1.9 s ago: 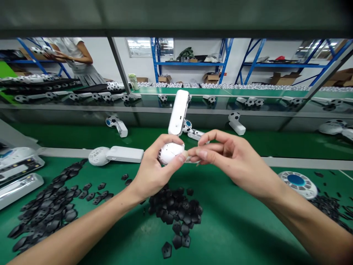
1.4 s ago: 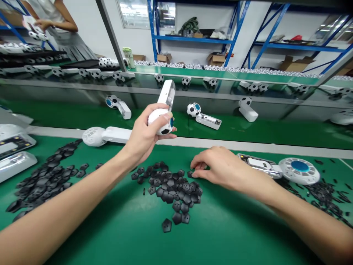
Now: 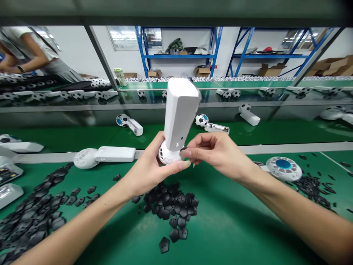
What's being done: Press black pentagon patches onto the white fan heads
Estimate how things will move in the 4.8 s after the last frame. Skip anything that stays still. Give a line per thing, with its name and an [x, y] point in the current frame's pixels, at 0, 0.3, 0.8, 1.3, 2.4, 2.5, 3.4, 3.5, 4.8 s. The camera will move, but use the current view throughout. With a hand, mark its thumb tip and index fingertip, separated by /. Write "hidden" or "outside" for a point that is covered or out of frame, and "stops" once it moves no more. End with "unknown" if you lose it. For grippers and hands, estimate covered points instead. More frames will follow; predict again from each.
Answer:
white folding soccer-ball fan: [178, 125] [185, 129] [178, 133] [156, 127] [153, 123] [154, 122] [180, 209] [181, 211] [192, 220]
left hand: [190, 162]/[181, 144] [191, 163]/[184, 144] [191, 156]/[179, 149] [175, 141]/[168, 139] [175, 151]/[167, 136] [176, 153]/[168, 136] [181, 165]/[180, 154] [183, 167]/[181, 156] [188, 177]/[196, 165]
right hand: [176, 158]/[187, 155] [174, 166]/[188, 160] [175, 168]/[179, 164] [182, 173]/[180, 173] [178, 179]/[180, 186] [177, 178]/[178, 183] [177, 164]/[180, 169] [173, 168]/[179, 171] [176, 193]/[186, 160]

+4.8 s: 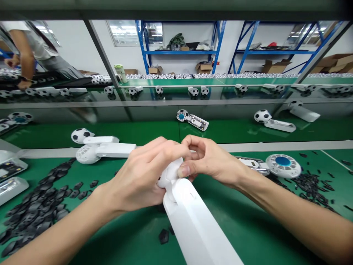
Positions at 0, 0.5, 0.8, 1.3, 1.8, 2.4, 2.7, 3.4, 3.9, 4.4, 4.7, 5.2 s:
white folding soccer-ball fan: [190, 213] [184, 214] [173, 211] [169, 119] [261, 124] stops
white folding soccer-ball fan: [104, 152] [104, 152] [104, 152] [104, 152] [104, 152] [107, 146] [124, 143] [161, 141] [160, 139] [163, 146] [167, 147] [170, 147]
black pentagon patch: hidden hidden hidden hidden hidden hidden [169, 186] [164, 181] [173, 147] [174, 140] [173, 142] [174, 145]
left hand: [187, 173]/[195, 161] [190, 173]/[183, 162] [194, 181]/[185, 155] [163, 134]/[158, 124] [101, 156]/[107, 136] [102, 149]/[100, 134] [132, 141]/[123, 125] [155, 113]/[159, 113] [175, 121]/[160, 116] [169, 118]/[162, 125] [171, 118]/[173, 119] [189, 147]/[176, 128]
right hand: [175, 187]/[185, 156] [168, 175]/[157, 138] [167, 161]/[156, 141] [203, 108]/[197, 109] [200, 127]/[196, 132] [174, 182]/[171, 181] [169, 186]/[171, 187] [173, 179]/[170, 190] [176, 146]/[181, 151] [171, 144]/[180, 146] [172, 146]/[179, 149] [177, 149]/[176, 153]

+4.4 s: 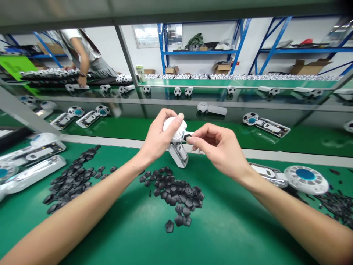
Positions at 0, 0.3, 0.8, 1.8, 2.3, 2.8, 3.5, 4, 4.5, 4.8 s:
white folding soccer-ball fan: [177, 141] [180, 142] [182, 143] [177, 136] [175, 134] [174, 135] [177, 146] [185, 157] [188, 164] [190, 166]
black pentagon patch: [187, 137] [186, 139] [187, 142] [185, 134] [183, 132] [181, 131] [174, 123] hidden hidden hidden
black pentagon patch: hidden hidden hidden hidden [171, 175] [171, 178] [189, 134] [189, 149] [184, 146] [183, 148]
left hand: [184, 116]/[177, 122] [187, 116]/[187, 117] [201, 145]/[189, 126] [193, 133]/[185, 120] [192, 131]/[183, 120] [184, 138]/[178, 121] [189, 128]/[176, 123] [188, 120]/[183, 130] [192, 121]/[184, 136] [190, 123]/[185, 139]
right hand: [184, 140]/[192, 143] [185, 142]/[191, 146] [189, 146]/[188, 149] [177, 170]/[174, 172] [172, 173]/[174, 174] [182, 175]/[179, 187] [191, 135]/[188, 137] [200, 150]/[190, 160] [184, 145]/[188, 149] [181, 148]/[188, 153]

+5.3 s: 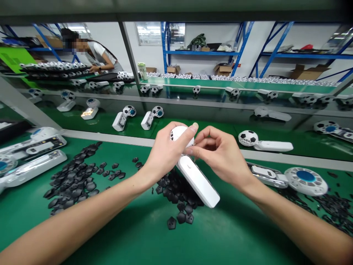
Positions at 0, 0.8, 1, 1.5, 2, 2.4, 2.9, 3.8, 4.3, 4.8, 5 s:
white folding soccer-ball fan: [190, 165] [194, 161] [153, 112] [168, 125] [172, 130] [172, 135] [175, 148] [175, 156] [169, 142] [166, 134] [165, 131]
black pentagon patch: hidden hidden hidden [183, 181] [186, 163] [190, 142] [186, 149] [191, 153] hidden hidden hidden
black pentagon patch: hidden hidden hidden hidden hidden hidden hidden hidden hidden [184, 179] [185, 171]
left hand: [201, 123]/[190, 136] [207, 110]/[194, 126] [176, 89]/[155, 91] [188, 113]/[173, 108] [190, 120]/[180, 115] [184, 119]/[182, 129] [180, 135]/[186, 146] [192, 151]/[192, 160] unknown
right hand: [180, 152]/[196, 148] [185, 136]/[200, 139] [190, 159]/[190, 163] [184, 183]/[183, 180] [191, 174]/[189, 181] [184, 144]/[193, 145] [174, 155]/[192, 155] [178, 161]/[199, 153] [193, 173]/[191, 175] [186, 178]/[186, 180] [188, 159]/[185, 158]

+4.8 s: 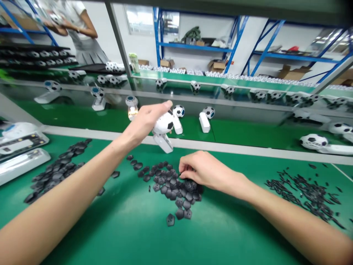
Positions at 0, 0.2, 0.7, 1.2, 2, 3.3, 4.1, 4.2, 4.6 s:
white folding soccer-ball fan: [163, 130] [162, 127] [165, 122] [182, 100] [184, 109] [177, 104] [191, 111] [192, 111] [199, 118]
black pentagon patch: [181, 175] [182, 167] [188, 138] [204, 121] hidden hidden hidden hidden hidden
black pentagon patch: hidden hidden hidden hidden hidden [193, 173] [201, 137] [202, 136] [203, 134]
left hand: [174, 100]/[169, 117] [174, 107]/[165, 123] [173, 123]/[166, 126] [185, 121]/[180, 101] [195, 127]/[185, 126] [183, 117]/[177, 104] [199, 144]/[194, 123] [200, 144]/[194, 122] [202, 143]/[194, 127]
right hand: [183, 174]/[183, 176] [186, 155]/[183, 154] [188, 140]/[186, 142] [200, 124]/[205, 126] [195, 133]/[188, 137] [191, 175]/[191, 174] [203, 141]/[199, 136] [204, 138]/[200, 136] [202, 132]/[204, 135]

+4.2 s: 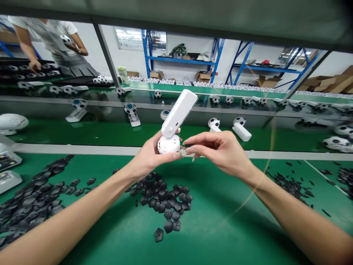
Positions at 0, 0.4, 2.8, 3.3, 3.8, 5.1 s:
white folding soccer-ball fan: [176, 123] [183, 129] hidden hidden [133, 110] [162, 127]
right hand: [186, 148]/[183, 146] [184, 142]/[187, 145] outside outside [200, 182]/[198, 175] unknown

